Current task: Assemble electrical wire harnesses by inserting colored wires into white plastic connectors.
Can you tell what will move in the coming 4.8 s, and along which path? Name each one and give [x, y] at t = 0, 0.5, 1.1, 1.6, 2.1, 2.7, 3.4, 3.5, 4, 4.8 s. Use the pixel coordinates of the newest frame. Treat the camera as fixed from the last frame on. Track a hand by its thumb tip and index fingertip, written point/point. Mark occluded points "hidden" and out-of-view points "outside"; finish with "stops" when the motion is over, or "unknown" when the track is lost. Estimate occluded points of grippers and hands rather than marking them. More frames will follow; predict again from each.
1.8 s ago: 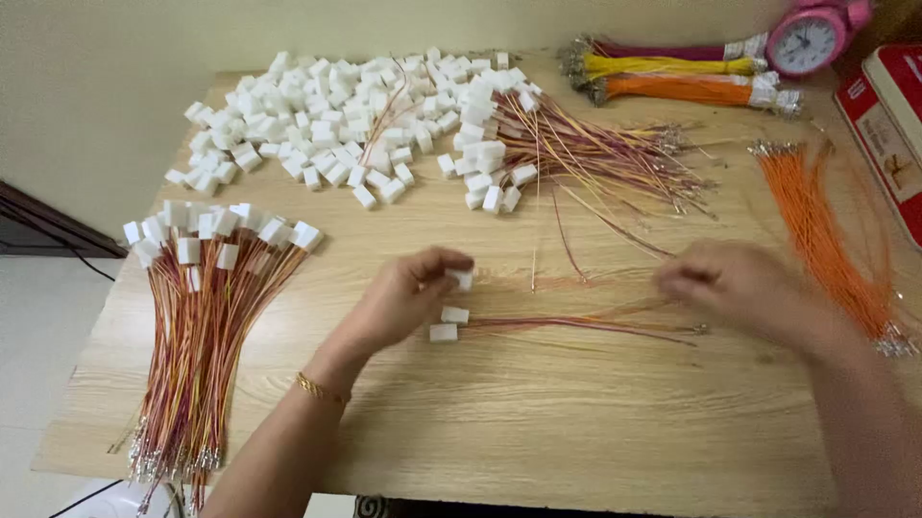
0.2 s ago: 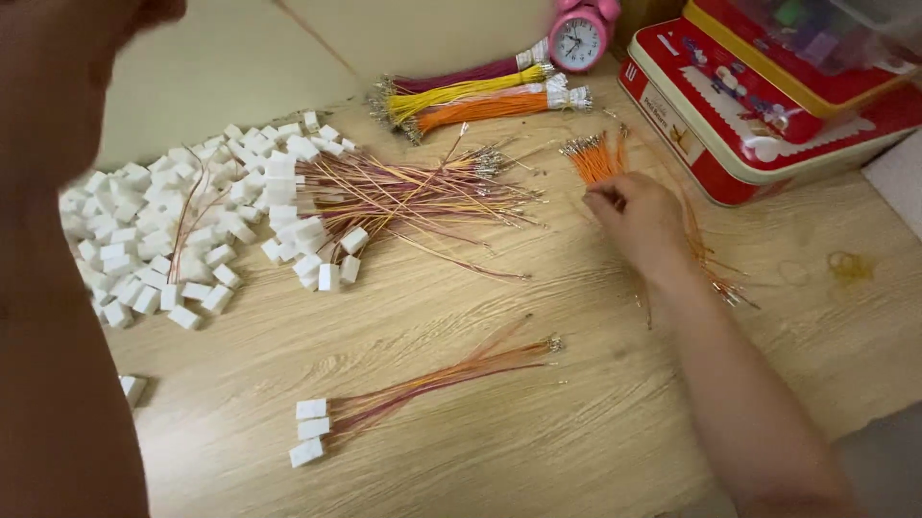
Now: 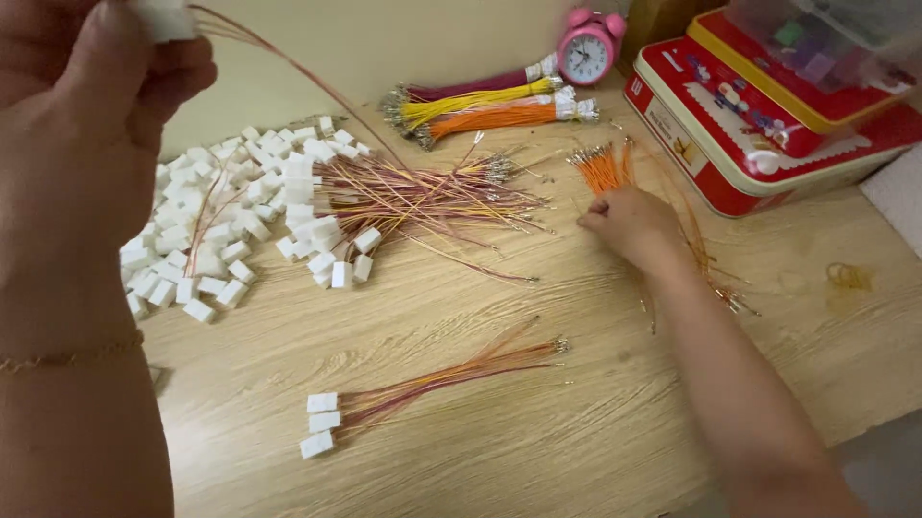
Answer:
white connector with colored wires: [167, 19] [189, 105] [212, 197] outside [68, 326] [38, 339] [57, 342] [61, 342] [83, 344] [231, 271]
orange wire with metal terminals: hidden [633, 240] [621, 266] [470, 348] [140, 409] [146, 399] [193, 388] [195, 389] [248, 297] [337, 245]
left hand: [121, 8]/outside [333, 57]/[320, 29] [282, 175]/[291, 151] [151, 183]/[118, 149] [286, 240]/[297, 213] [286, 244]/[297, 217] [316, 245]/[319, 220] [317, 245]/[320, 220] [276, 266]/[273, 240] [328, 249]/[342, 236]
right hand: [584, 222]/[593, 226] [628, 152]/[629, 173] [596, 169]/[591, 160] [494, 185]/[491, 178] [358, 234]/[344, 221] [354, 235]/[347, 232] [351, 240]/[353, 250] [350, 245]/[354, 251] [448, 223]/[433, 217] [466, 218]/[459, 219]

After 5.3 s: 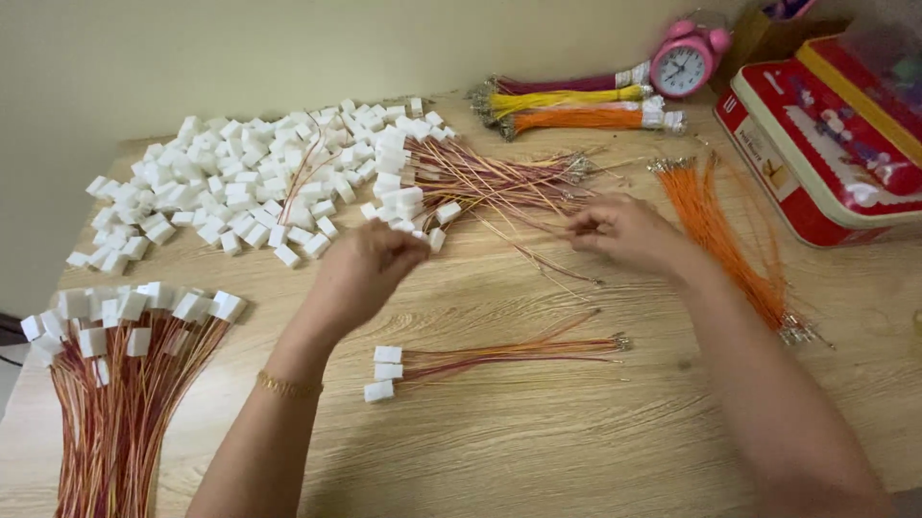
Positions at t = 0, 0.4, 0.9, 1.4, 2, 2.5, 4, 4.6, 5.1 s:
white connector with colored wires: [421, 242] [457, 303] [491, 291] [491, 291] [491, 291] [491, 291] [369, 290] [386, 313] [386, 313]
orange wire with metal terminals: [511, 235] [534, 284] [541, 276] [541, 276] [541, 276] [541, 276] [483, 314] [499, 327] [499, 327]
left hand: [424, 264]/[424, 254] [435, 330]/[439, 309] [588, 264]/[591, 250] [587, 252]/[589, 244] [590, 247]/[590, 242] [461, 289]/[463, 263] [524, 336]/[520, 317] [417, 199]/[410, 176] [417, 139]/[403, 130]
right hand: [576, 245]/[568, 234] [608, 255]/[588, 239] [611, 247]/[604, 219] [605, 248]/[610, 217] [611, 240]/[617, 212] [599, 238]/[592, 228] [522, 214]/[529, 156] [547, 218]/[553, 159] [600, 255]/[601, 219]

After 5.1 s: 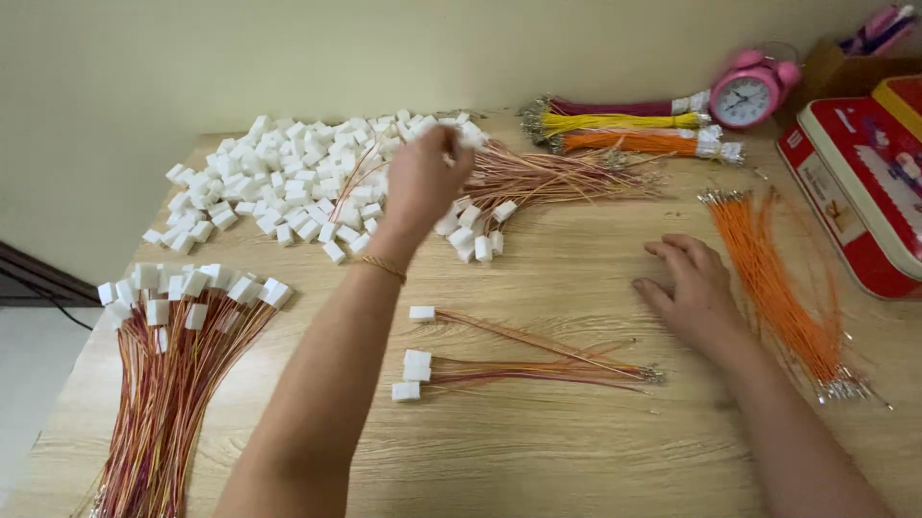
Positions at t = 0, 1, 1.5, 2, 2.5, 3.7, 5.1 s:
white connector with colored wires: [467, 137] [421, 177] [425, 175] [462, 204] [462, 210] [469, 217] [414, 282]
orange wire with metal terminals: hidden [782, 277] [803, 279] [687, 194] [582, 254] [591, 252] [539, 277]
left hand: [471, 151]/[459, 141] [410, 187]/[407, 173] [413, 194]/[408, 170] [449, 211]/[467, 188] [447, 211]/[461, 188] [453, 216]/[472, 199] [409, 286]/[421, 269]
right hand: [642, 284]/[647, 247] [765, 205]/[768, 210] [780, 196]/[780, 201] [611, 144]/[612, 144] [512, 216]/[511, 208] [517, 227]/[515, 226] [577, 283]/[568, 277]

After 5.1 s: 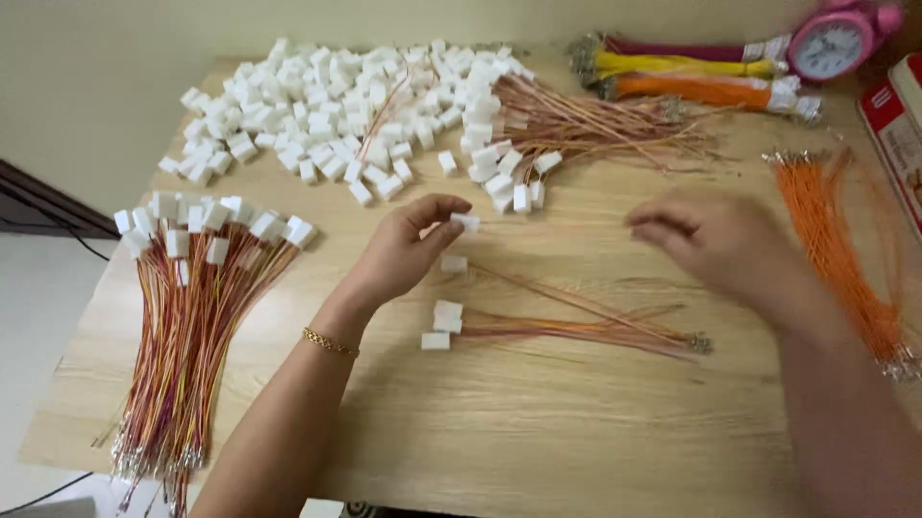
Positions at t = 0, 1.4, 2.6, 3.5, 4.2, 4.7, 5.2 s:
white connector with colored wires: [464, 223] [463, 315] stops
white connector with colored wires: hidden hidden hidden [538, 75] [533, 51] outside outside
orange wire with metal terminals: [591, 226] [580, 326] hidden hidden hidden hidden hidden
left hand: [456, 228]/[468, 210] [501, 107]/[485, 89] [542, 75]/[531, 81] [529, 92]/[544, 83] [528, 49]/[535, 53] outside outside
right hand: [645, 235]/[633, 227] [713, 245]/[708, 233] [717, 249]/[711, 238] [722, 255]/[715, 248] [719, 249]/[715, 237] [727, 242]/[720, 234] [921, 166]/[918, 160]

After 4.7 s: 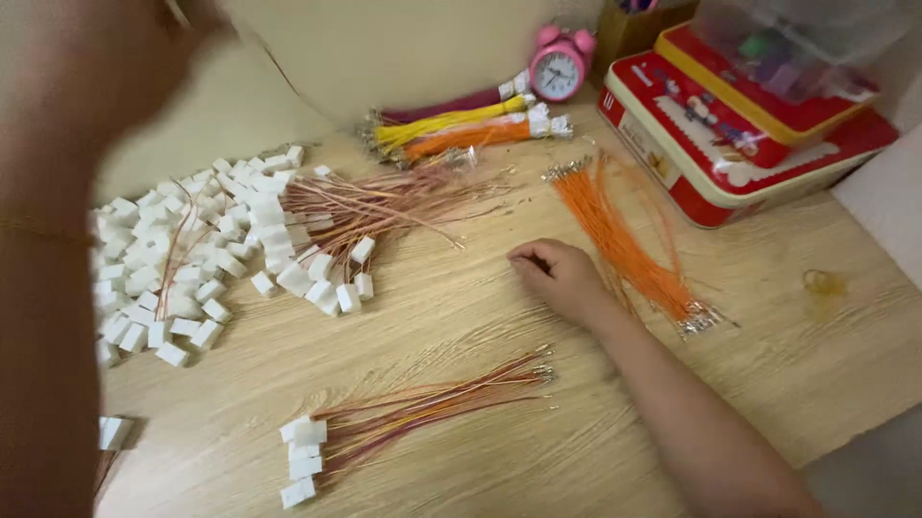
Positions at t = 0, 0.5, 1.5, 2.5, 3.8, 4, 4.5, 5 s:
white connector with colored wires: [194, 14] outside [221, 249] [276, 273] [298, 278] [302, 277] [290, 286] [275, 287]
orange wire with metal terminals: hidden [643, 218] [625, 147] [391, 304] [398, 311] [401, 312] [397, 315] [370, 289]
left hand: [226, 63]/[220, 34] outside/[7, 131] [190, 271]/[195, 240] [232, 281]/[264, 254] [258, 283]/[284, 273] [262, 282]/[287, 273] [267, 287]/[289, 268] [245, 302]/[255, 280]
right hand: [517, 266]/[512, 260] [618, 160]/[617, 154] [575, 77]/[567, 69] [324, 282]/[316, 274] [330, 273]/[326, 279] [332, 274]/[326, 281] [322, 289]/[316, 292] [332, 291]/[320, 272]

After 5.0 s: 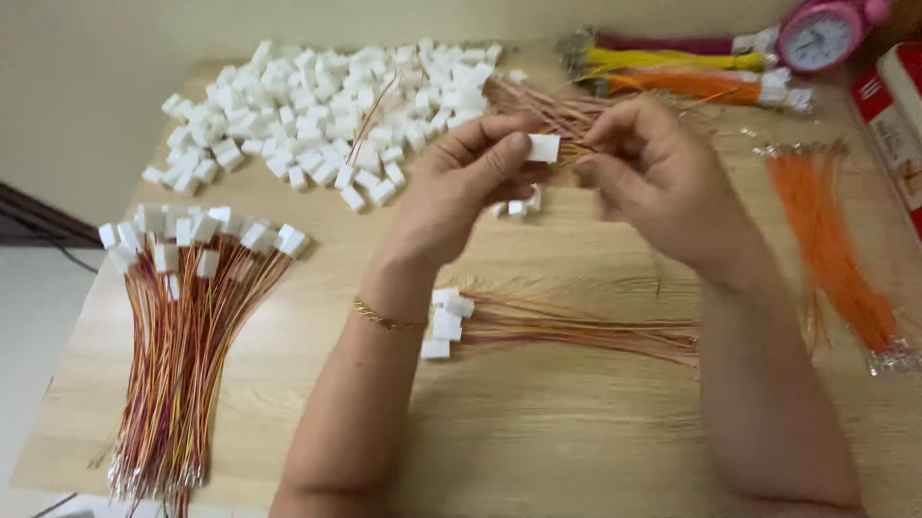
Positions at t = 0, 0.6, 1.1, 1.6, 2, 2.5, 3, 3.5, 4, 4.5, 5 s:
white connector with colored wires: [542, 148] [457, 291] stops
white connector with colored wires: hidden hidden hidden hidden hidden [516, 86] [541, 9] [571, 44] outside [470, 99] [506, 124]
orange wire with metal terminals: [634, 180] [577, 304] stops
orange wire with metal terminals: hidden hidden hidden hidden hidden hidden hidden hidden [869, 237] [838, 243] [919, 97]
left hand: [518, 152]/[528, 136] [456, 279]/[457, 269] [468, 68]/[471, 60] [514, 60]/[508, 62] [530, 77]/[526, 84] [516, 75]/[514, 81] [553, 4]/outside [563, 50]/[567, 54] outside [469, 121]/[467, 84] [494, 134]/[512, 104]
right hand: [592, 170]/[593, 147] [617, 280]/[607, 276] [669, 222]/[663, 214] [662, 227]/[654, 224] [664, 224]/[656, 224] [666, 223]/[657, 221] [662, 224]/[654, 218] [669, 221]/[662, 221] [892, 157]/[887, 162] [827, 173]/[860, 191] [910, 37]/[914, 12]

